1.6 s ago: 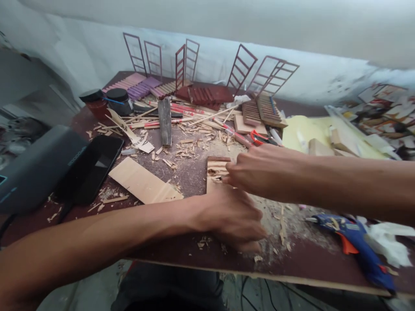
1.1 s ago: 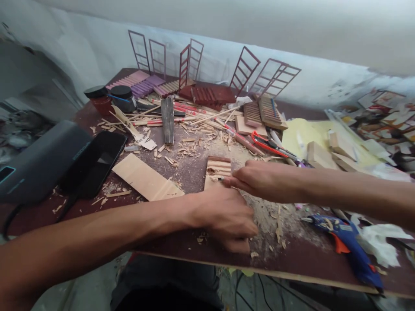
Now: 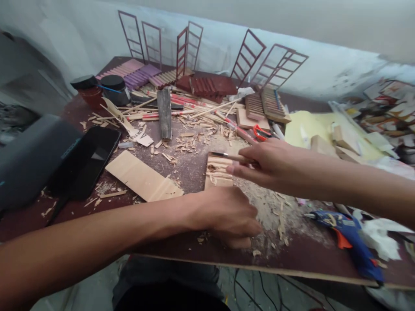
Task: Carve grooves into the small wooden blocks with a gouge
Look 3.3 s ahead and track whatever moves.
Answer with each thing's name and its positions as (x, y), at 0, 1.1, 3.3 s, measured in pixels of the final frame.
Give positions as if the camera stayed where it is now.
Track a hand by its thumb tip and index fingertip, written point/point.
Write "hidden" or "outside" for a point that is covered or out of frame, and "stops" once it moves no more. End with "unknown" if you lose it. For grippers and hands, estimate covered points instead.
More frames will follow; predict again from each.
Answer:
wood-handled carving gouge: (232, 157) (233, 147) (228, 179)
right hand: (227, 172)/(251, 181) (235, 153)/(248, 164) (237, 184)/(253, 196)

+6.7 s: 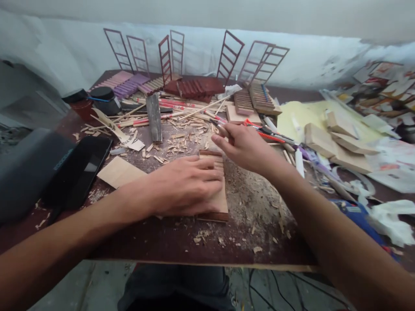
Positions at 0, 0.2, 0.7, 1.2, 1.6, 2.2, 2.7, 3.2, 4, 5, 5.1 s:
grooved wooden block with a dark knot: (215, 188) (214, 185) (213, 192) (222, 157) (217, 149) (208, 138) (205, 148) (204, 151) (205, 149) (208, 161) (208, 164)
wood-handled carving gouge: (222, 129) (220, 141) (224, 145) (286, 111) (262, 117) (259, 118) (272, 129) (258, 134) (259, 134) (248, 129) (247, 129)
left hand: (222, 209)/(217, 196) (207, 201)/(204, 195) (204, 190)/(203, 180) (213, 182)/(218, 149) (192, 164)/(207, 153) (203, 147)/(201, 142) (202, 140)/(203, 131) (197, 164)/(212, 146) (200, 166)/(207, 144) (211, 156)/(208, 140) (213, 162)/(210, 138)
right hand: (213, 138)/(228, 144) (211, 147)/(225, 152) (210, 157)/(228, 157) (254, 115)/(257, 121) (249, 114)/(241, 136) (246, 120)/(238, 109) (241, 132)/(234, 130) (231, 134)/(228, 135) (234, 134)/(225, 127) (232, 132)/(227, 116) (231, 133)/(226, 118)

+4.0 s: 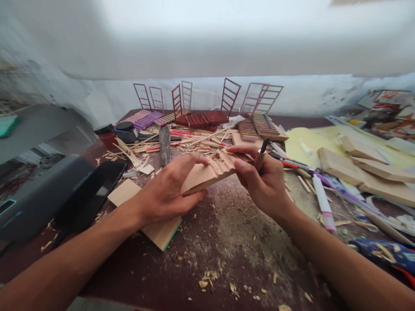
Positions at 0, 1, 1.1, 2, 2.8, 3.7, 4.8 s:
grooved wooden block with a dark knot: (208, 173) (211, 184) (211, 187) (198, 164) (209, 166) (210, 166) (206, 165)
wood-handled carving gouge: (260, 158) (247, 153) (246, 153) (234, 163) (242, 171) hidden (238, 185)
left hand: (203, 190)/(210, 167) (212, 179)/(210, 164) (214, 184)/(213, 162) (215, 178)/(203, 153) (197, 165)/(181, 149) (188, 167)/(184, 149) (188, 168)/(184, 153)
right hand: (234, 158)/(227, 152) (232, 156)/(227, 142) (230, 157)/(226, 144) (211, 190)/(212, 159) (219, 184)/(220, 155) (222, 179)/(220, 156) (228, 174)/(220, 157)

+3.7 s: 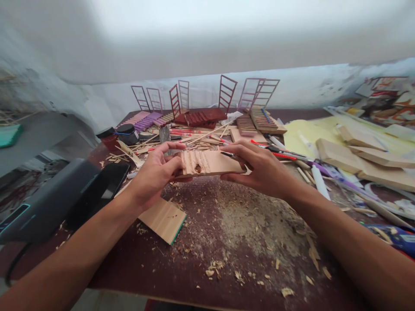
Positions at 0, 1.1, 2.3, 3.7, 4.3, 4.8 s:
wood-handled carving gouge: hidden (238, 179) (239, 193) (241, 172) (235, 179) (244, 175)
left hand: (190, 164)/(185, 147) (190, 165)/(185, 151) (194, 167)/(186, 148) (198, 175)/(201, 176) (197, 174)/(196, 176) (200, 167)/(191, 143)
right hand: (223, 175)/(220, 152) (228, 169)/(220, 153) (227, 171)/(221, 156) (218, 178)/(219, 154) (220, 177)/(214, 158) (223, 171)/(224, 146)

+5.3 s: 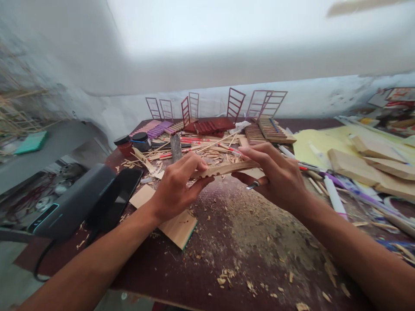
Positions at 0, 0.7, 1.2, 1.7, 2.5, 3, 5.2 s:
grooved wooden block with a dark knot: (224, 168) (230, 199) (233, 222) (232, 233) stops
wood-handled carving gouge: (255, 184) (247, 164) (254, 185) (254, 226) (251, 228) hidden hidden
left hand: (212, 178)/(206, 174) (226, 196)/(230, 183) (227, 207)/(210, 214) (241, 194)/(236, 194) (240, 195)/(235, 199) stops
right hand: (240, 171)/(238, 150) (233, 168)/(240, 172) (258, 193)/(273, 202) (261, 229)/(277, 239) (275, 228)/(285, 246) unknown

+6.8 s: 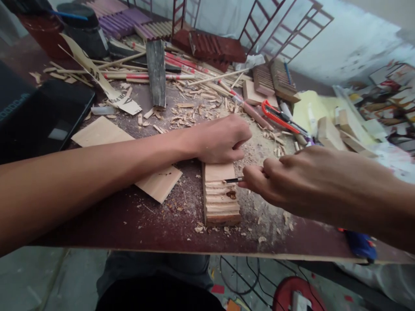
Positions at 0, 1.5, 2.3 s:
right hand: (268, 172)/(264, 182) (263, 187)/(259, 186) (233, 178)/(263, 186)

